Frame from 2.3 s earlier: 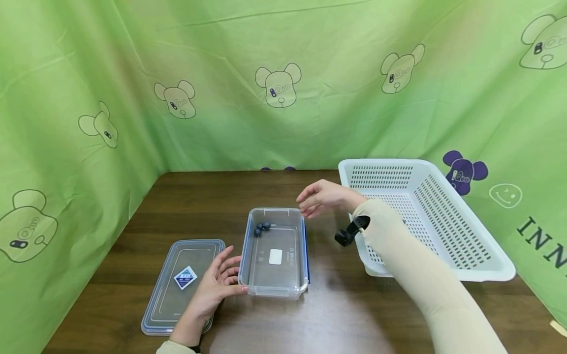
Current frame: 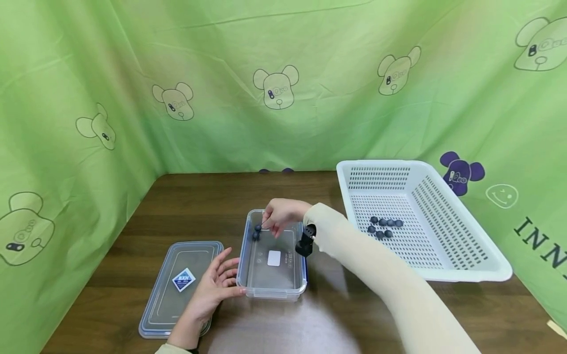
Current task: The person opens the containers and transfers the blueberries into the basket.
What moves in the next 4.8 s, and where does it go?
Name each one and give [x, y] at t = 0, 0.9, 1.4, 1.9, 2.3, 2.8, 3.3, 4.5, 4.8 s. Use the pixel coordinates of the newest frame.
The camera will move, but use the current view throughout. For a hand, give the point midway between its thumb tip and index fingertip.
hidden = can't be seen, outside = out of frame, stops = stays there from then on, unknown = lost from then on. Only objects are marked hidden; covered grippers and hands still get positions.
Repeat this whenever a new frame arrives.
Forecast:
dark blueberry: [264, 228] [308, 206] [341, 203] [378, 212] [392, 223] [396, 233] [396, 234] hidden hidden
right hand: [279, 229] [322, 207] [358, 205] [393, 217] [407, 227] [411, 235] [410, 235] [356, 198] [323, 204]

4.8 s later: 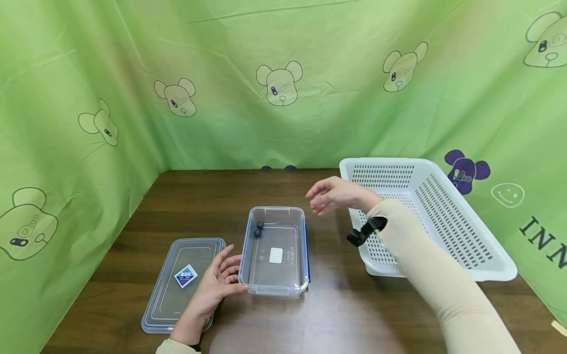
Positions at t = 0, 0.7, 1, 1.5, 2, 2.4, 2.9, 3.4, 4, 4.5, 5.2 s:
dark blueberry: [258, 232] [258, 232] [258, 232] [256, 237] [258, 236] [261, 232] [273, 230] [303, 220] [341, 211] [382, 213] [409, 229]
right hand: [326, 202] [283, 235] [275, 236] [271, 240] [272, 240] [276, 235] [288, 233] [318, 224] [357, 213] [397, 216] [421, 231]

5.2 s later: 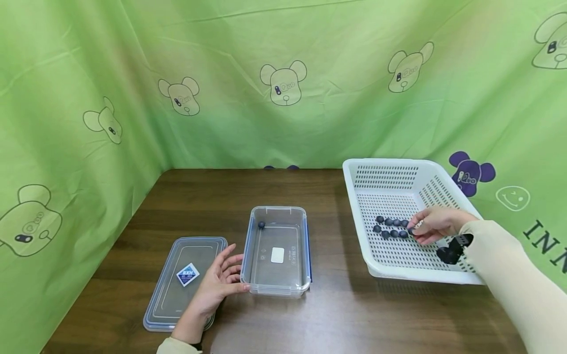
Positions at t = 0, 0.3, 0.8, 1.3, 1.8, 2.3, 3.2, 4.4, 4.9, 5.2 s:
dark blueberry: [261, 225] [261, 225] [261, 225] [261, 225] [261, 225] [261, 225] [261, 225] [262, 229] [277, 214] [295, 207]
right hand: [424, 233] [425, 236] [426, 235] [413, 213] [368, 196] [326, 204] [283, 227] [276, 232] [291, 216] [309, 208]

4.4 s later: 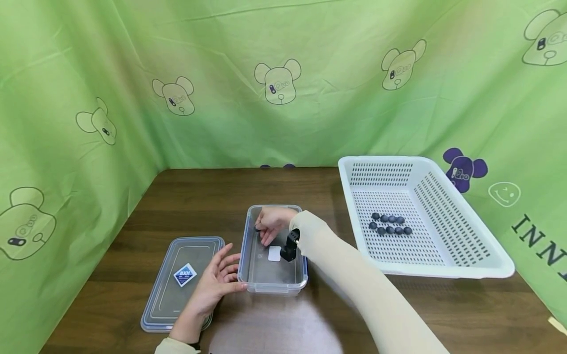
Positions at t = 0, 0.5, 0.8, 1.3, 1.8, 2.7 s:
dark blueberry: [258, 227] [272, 212] [290, 205] [334, 197] [376, 205] hidden
right hand: [272, 230] [286, 214] [305, 206] [349, 197] [390, 205] unknown

